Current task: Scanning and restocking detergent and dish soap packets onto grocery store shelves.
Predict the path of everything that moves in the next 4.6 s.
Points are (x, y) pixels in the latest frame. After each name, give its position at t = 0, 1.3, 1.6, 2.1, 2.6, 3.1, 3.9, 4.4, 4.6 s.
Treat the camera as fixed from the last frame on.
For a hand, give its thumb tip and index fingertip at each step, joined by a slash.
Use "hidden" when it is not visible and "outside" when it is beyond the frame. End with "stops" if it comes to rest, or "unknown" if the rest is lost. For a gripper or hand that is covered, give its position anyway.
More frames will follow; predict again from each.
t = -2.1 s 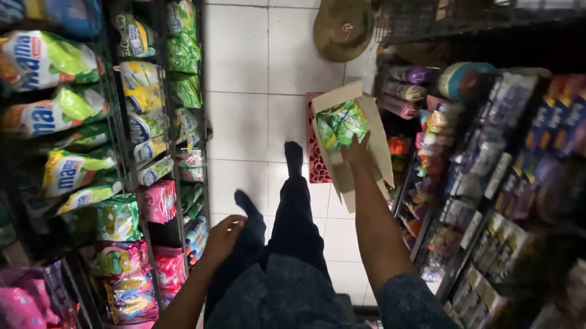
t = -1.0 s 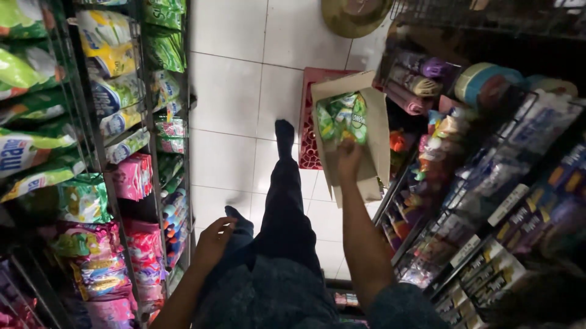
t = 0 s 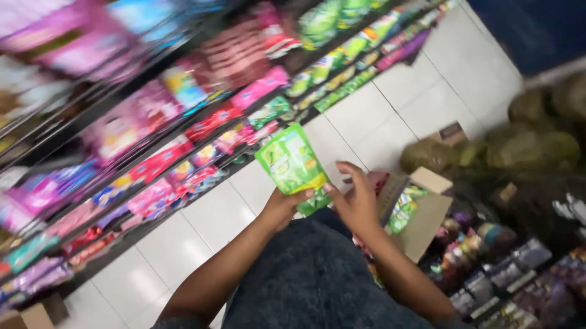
green Ekonomi dish soap pouch: (293, 168) (179, 292) (175, 293) (193, 257) (131, 263) (60, 306) (43, 295) (64, 274) (56, 283)
black handheld barcode scanner: hidden (16, 170) (16, 170) (16, 170) (16, 170) outside (97, 320) (88, 321) (15, 296)
left hand: (310, 193)/(310, 175) (164, 276)/(191, 272) (159, 313)/(155, 294) (178, 271)/(184, 260) (125, 257)/(142, 234) (68, 305)/(64, 288) (21, 316)/(45, 276) (34, 293)/(64, 256) (29, 299)/(47, 268)
right hand: (327, 188)/(333, 170) (189, 300)/(178, 298) (203, 278)/(194, 275) (208, 249)/(199, 245) (174, 275)/(155, 283) (12, 190)/outside (123, 321)/(133, 301) (123, 314)/(130, 296) (80, 282)/(59, 261)

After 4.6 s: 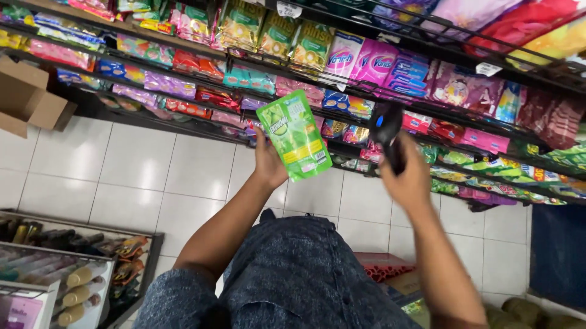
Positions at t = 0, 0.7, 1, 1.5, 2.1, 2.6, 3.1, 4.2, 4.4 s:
green Ekonomi dish soap pouch: (295, 136) (312, 157) (350, 175) (425, 212) (562, 233) outside outside outside outside
black handheld barcode scanner: (388, 133) (432, 67) (432, 67) (432, 67) hidden hidden hidden hidden hidden
left hand: (262, 127)/(297, 122) (299, 143)/(326, 143) (352, 176)/(341, 165) (421, 225)/(425, 208) (556, 239)/(566, 218) outside outside outside outside
right hand: (381, 158)/(396, 136) (363, 140)/(375, 119) (343, 196)/(346, 185) (417, 225)/(413, 217) (562, 243)/(556, 234) outside outside outside outside

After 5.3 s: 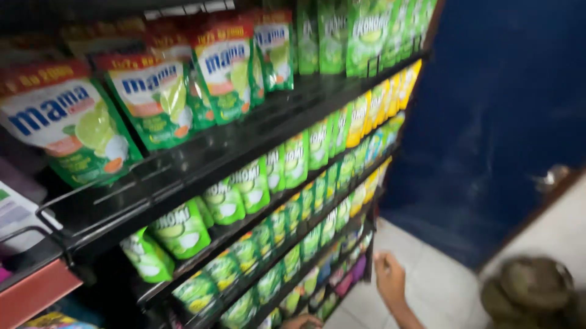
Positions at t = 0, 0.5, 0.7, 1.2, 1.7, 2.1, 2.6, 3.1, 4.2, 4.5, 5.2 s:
right hand: (376, 254)/(375, 256) outside outside outside outside outside outside outside outside outside outside

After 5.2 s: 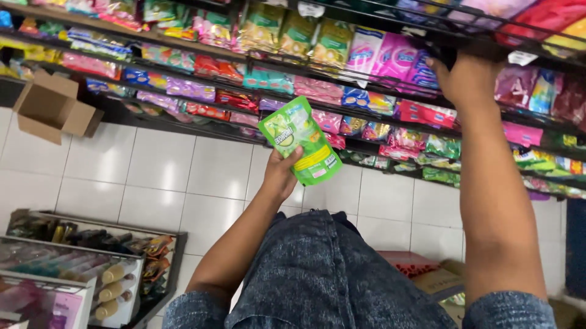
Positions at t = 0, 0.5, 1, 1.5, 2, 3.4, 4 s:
green Ekonomi dish soap pouch: (300, 142) (269, 136) (282, 137) (281, 138) (272, 140) (409, 190) (480, 218)
black handheld barcode scanner: (447, 55) (405, 115) (338, 183) (341, 187) (335, 189) (446, 60) (446, 60)
left hand: (302, 151)/(301, 136) (265, 141)/(266, 129) (276, 140)/(279, 132) (274, 140)/(277, 131) (264, 141)/(268, 132) (377, 182)/(386, 179) (529, 207)/(517, 220)
right hand: (432, 63)/(455, 45) (403, 139)/(418, 116) (338, 203)/(339, 186) (340, 206)/(342, 199) (336, 209)/(338, 204) (377, 203)/(385, 181) (468, 236)/(474, 222)

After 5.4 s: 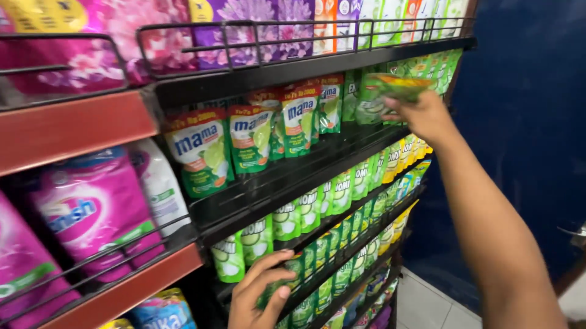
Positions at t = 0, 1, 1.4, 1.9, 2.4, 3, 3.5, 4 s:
green Ekonomi dish soap pouch: (389, 96) (361, 113) (373, 110) (381, 106) (392, 123) hidden hidden hidden
left hand: (287, 289)/(291, 277) (374, 254)/(373, 248) (381, 253)/(379, 248) (388, 261)/(386, 254) outside outside outside outside
right hand: (388, 103)/(384, 94) (384, 125)/(393, 130) (395, 118)/(398, 117) (406, 116)/(409, 112) (420, 285)/(419, 285) outside outside outside

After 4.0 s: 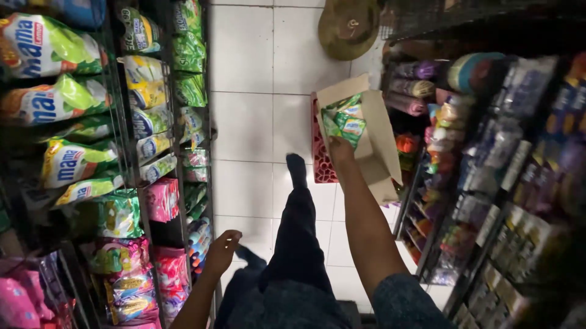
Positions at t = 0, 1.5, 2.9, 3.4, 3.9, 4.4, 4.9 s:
green Ekonomi dish soap pouch: (335, 126) (234, 233) outside outside outside outside outside
left hand: (239, 234)/(240, 233) (222, 267)/(204, 232) outside outside outside outside outside
right hand: (331, 138)/(328, 137) (251, 208)/(258, 207) outside outside outside outside outside

